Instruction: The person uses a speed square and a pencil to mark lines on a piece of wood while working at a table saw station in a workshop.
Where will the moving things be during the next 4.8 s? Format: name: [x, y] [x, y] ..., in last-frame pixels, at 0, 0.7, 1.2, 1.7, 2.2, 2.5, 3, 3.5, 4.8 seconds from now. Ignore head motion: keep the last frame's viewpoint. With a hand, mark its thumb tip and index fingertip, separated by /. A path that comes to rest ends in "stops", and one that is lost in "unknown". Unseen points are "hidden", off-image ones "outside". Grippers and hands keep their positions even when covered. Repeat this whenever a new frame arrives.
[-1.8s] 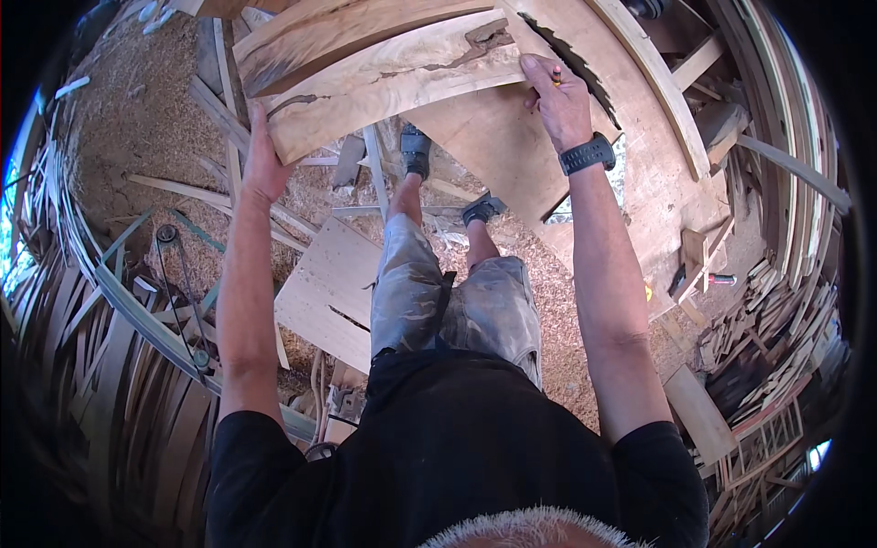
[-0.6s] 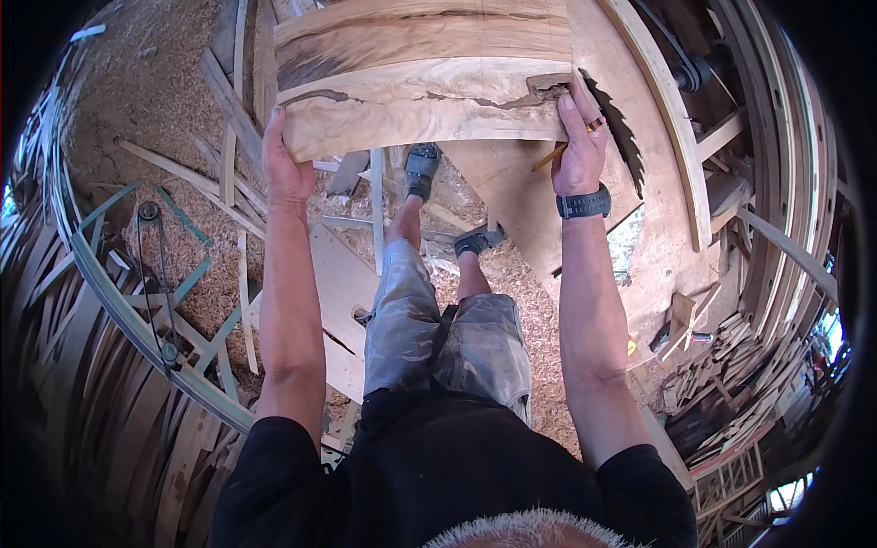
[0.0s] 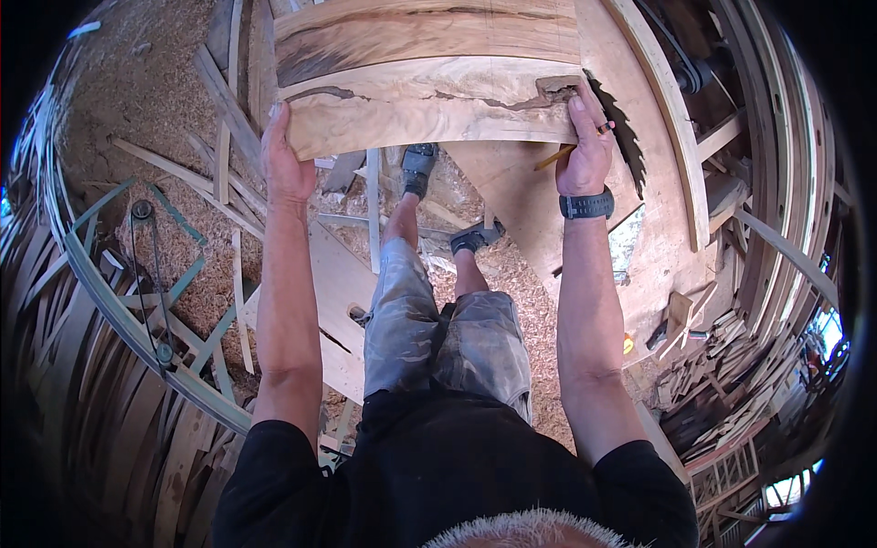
pale wood block with dark crack: [432, 101] [430, 96] [431, 101] [427, 95] [428, 93] [428, 85] [418, 82] [433, 96] [436, 85]
metal speed square: [622, 247] [622, 247] [622, 247] [622, 247] [622, 247] [622, 247] [607, 241] [613, 250] [574, 243]
yellow pencil: [562, 152] [560, 155] [559, 160] [558, 161] [559, 163] [589, 189] [624, 225] [648, 252] [606, 281]
left hand: [284, 103]/[297, 90] [279, 102]/[287, 92] [281, 101]/[290, 93] [276, 97]/[287, 87] [278, 93]/[281, 88] [282, 84]/[299, 81] [256, 74]/[251, 67] [450, 217]/[459, 202] [284, 106]/[268, 84]
right hand: [576, 98]/[575, 74] [567, 89]/[575, 64] [567, 88]/[573, 64] [564, 86]/[568, 63] [568, 86]/[572, 63] [616, 134]/[616, 103] [592, 240]/[633, 236] [628, 246]/[631, 248] [603, 235]/[604, 223]

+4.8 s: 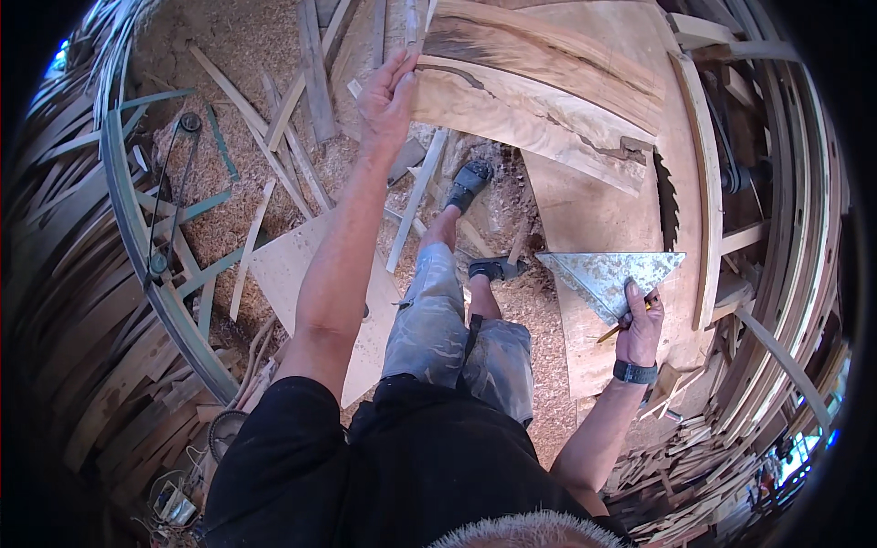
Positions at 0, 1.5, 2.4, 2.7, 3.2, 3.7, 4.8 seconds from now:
pale wood block with dark crack: [532, 114] [524, 113] [524, 113] [524, 113] [533, 116] [507, 111] [519, 122]
metal speed square: [610, 278] [527, 159] [553, 136] [547, 133] [446, 81] [369, 81] [386, 72]
yellow pencil: [623, 322] [541, 235] hidden hidden hidden [607, 221] [612, 214]
left hand: [411, 71]/[402, 48] [502, 194]/[499, 172] [506, 173]/[549, 132] [500, 171]/[544, 130] [434, 121]/[424, 97] [367, 71]/[389, 57] [371, 81]/[397, 63]
right hand: [633, 281]/[634, 273] [521, 202]/[514, 200] [564, 180]/[550, 178] [624, 191]/[635, 165] [617, 166]/[620, 128] [616, 164]/[620, 129] [631, 166]/[631, 142]

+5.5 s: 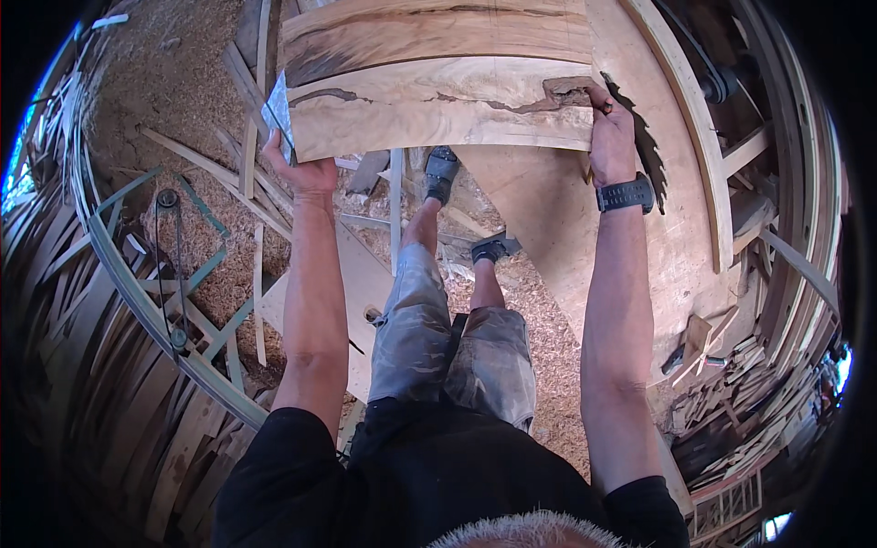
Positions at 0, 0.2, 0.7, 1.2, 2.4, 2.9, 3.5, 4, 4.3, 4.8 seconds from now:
metal speed square: [279, 115] [280, 115] [277, 114] [285, 102] [452, 133] [466, 114] [467, 104] stops
yellow pencil: [589, 173] [585, 171] [585, 169] [587, 164] [496, 215] [479, 230] [482, 226] [481, 226] [480, 225] [576, 223]
left hand: [270, 126]/[292, 96] [270, 127]/[292, 98] [265, 130]/[283, 104] [281, 111]/[305, 92] [420, 187]/[413, 137] [448, 177]/[452, 106] [447, 159]/[468, 83] stops
right hand: [586, 101]/[575, 70] [585, 96]/[577, 71] [585, 104]/[573, 71] [583, 97]/[574, 70] [456, 181]/[457, 165] [481, 152]/[486, 170] [478, 144]/[478, 151] [475, 144]/[479, 151] [476, 142]/[474, 149] [640, 191]/[589, 171]

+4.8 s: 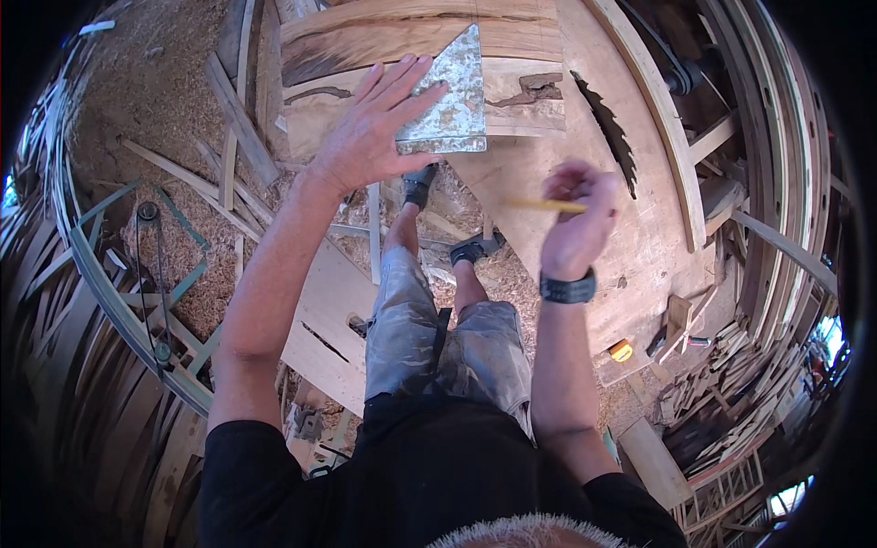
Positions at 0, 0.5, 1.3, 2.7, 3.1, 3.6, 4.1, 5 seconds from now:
metal speed square: [451, 101] [455, 102] [442, 103] [446, 102] [447, 102] [446, 103] [410, 120] [503, 102]
yellow pencil: [555, 205] [513, 81] [461, 195] [571, 155] [509, 81] [486, 191] [450, 218] [522, 206]
left hand: [431, 150]/[450, 81] [434, 148]/[452, 80] [426, 148]/[438, 81] [425, 151]/[436, 83] [426, 150]/[443, 87] [425, 150]/[438, 84] [393, 174]/[380, 109] [483, 150]/[500, 81]
right hand: [612, 172]/[565, 158] [524, 86]/[516, 75] [472, 130]/[452, 145] [643, 151]/[587, 134] [522, 84]/[512, 74] [503, 144]/[484, 155] [443, 148]/[431, 163] [535, 133]/[517, 141]

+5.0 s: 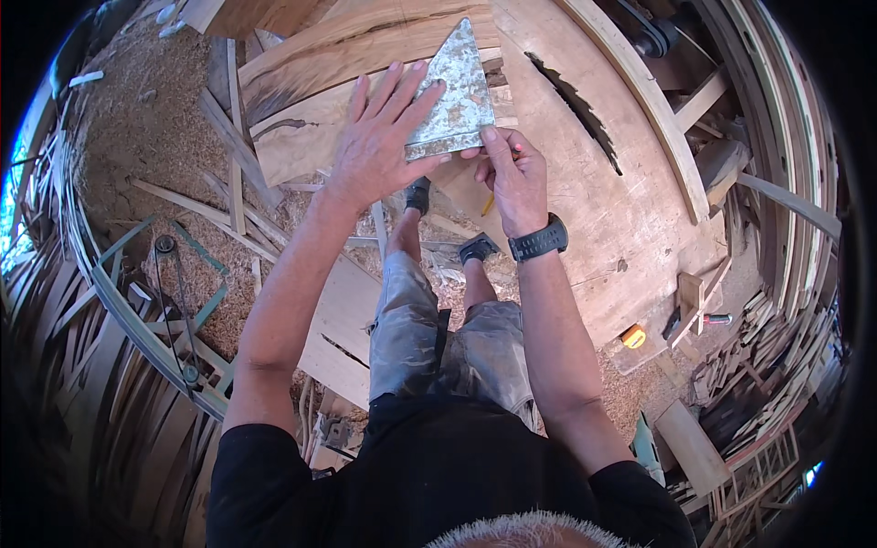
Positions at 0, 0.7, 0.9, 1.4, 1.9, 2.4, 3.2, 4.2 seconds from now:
pale wood block with dark crack: [381, 112] [381, 112] [381, 112] [381, 112] [381, 112] [381, 112] [373, 106] [420, 157]
metal speed square: [452, 101] [453, 100] [453, 99] [454, 100] [456, 99] [455, 104] [594, 235] [608, 242]
yellow pencil: [491, 201] [493, 207] [494, 206] [579, 172] [508, 87] [531, 213] [591, 291] [463, 189]
right hand: [491, 126]/[477, 136] [486, 126]/[476, 137] [486, 127]/[475, 138] [630, 134]/[587, 119] [535, 106]/[521, 97] [549, 176]/[525, 173] [625, 248]/[623, 239] [429, 177]/[434, 168]

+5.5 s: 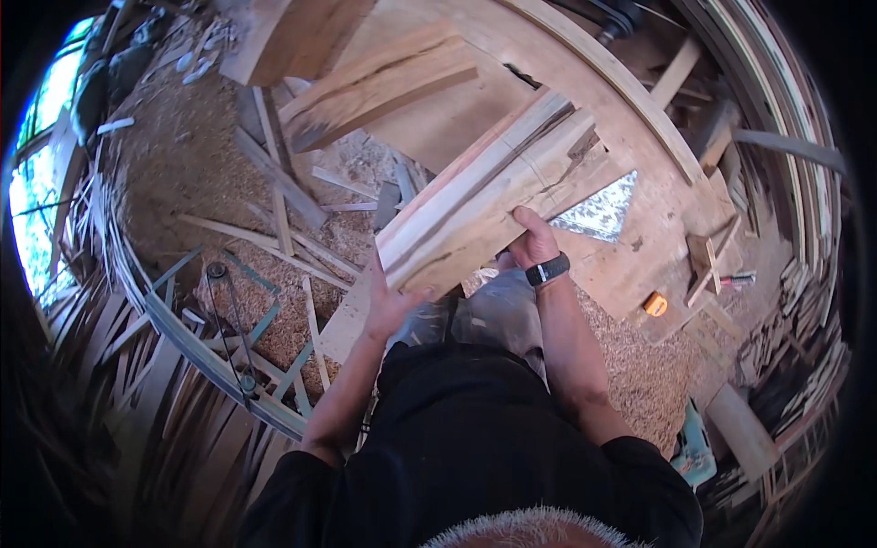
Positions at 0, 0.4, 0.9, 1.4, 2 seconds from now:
pale wood block with dark crack: [493, 199] [467, 188] [474, 175] [484, 150] [559, 182]
reddish-brown wood block: [377, 86] [377, 86] [399, 70] [411, 126] [463, 178]
yellow pencil: hidden [471, 243] [480, 236] [516, 215] hidden
left hand: [429, 285]/[381, 238] [351, 178]/[338, 166] [372, 111]/[365, 46] [381, 147]/[399, 123] [454, 228]/[464, 178]
right hand: [517, 207]/[496, 187] [482, 189]/[474, 180] [490, 180]/[486, 167] [506, 142]/[504, 139] [604, 136]/[560, 125]

